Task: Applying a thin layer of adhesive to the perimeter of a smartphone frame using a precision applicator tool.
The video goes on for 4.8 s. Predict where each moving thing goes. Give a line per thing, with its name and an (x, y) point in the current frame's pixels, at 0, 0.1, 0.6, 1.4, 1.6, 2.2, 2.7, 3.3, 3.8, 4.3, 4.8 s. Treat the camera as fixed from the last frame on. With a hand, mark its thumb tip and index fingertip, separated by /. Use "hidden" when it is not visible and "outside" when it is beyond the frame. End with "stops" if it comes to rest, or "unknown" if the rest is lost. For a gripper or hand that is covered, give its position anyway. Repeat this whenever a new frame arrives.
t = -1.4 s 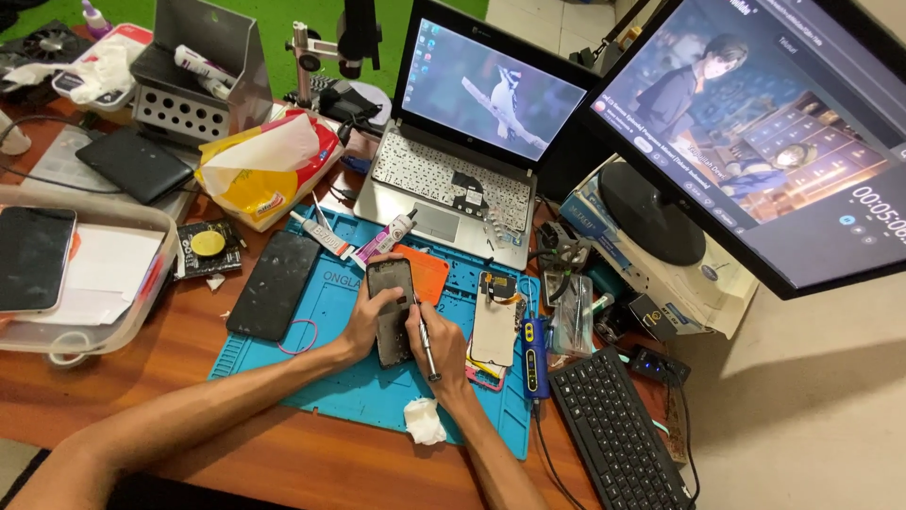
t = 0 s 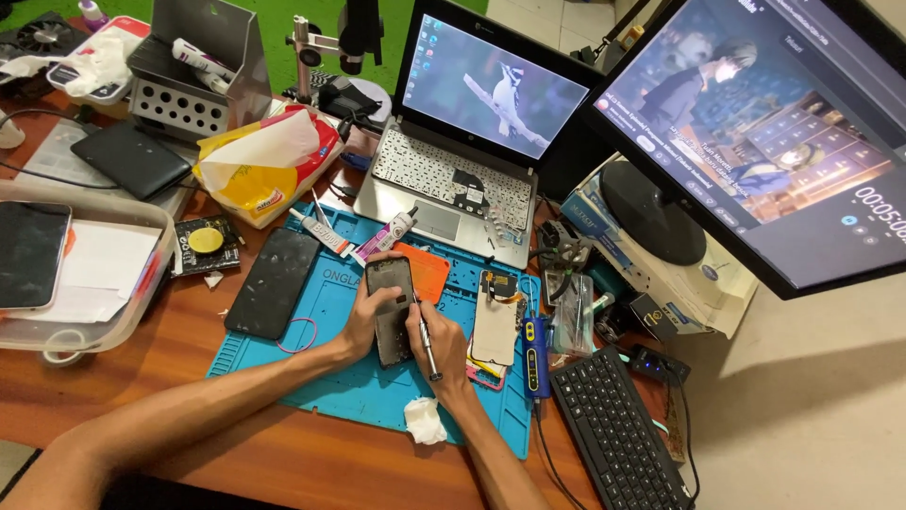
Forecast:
left hand: (402, 286)/(399, 256) (397, 285)/(400, 260) (401, 282)/(402, 258) (398, 281)/(402, 259) (404, 283)/(408, 256) (403, 284)/(408, 259) (403, 279)/(404, 272) (405, 280)/(410, 270) (403, 283)/(411, 273) (402, 288)/(410, 265) (407, 287)/(414, 266)

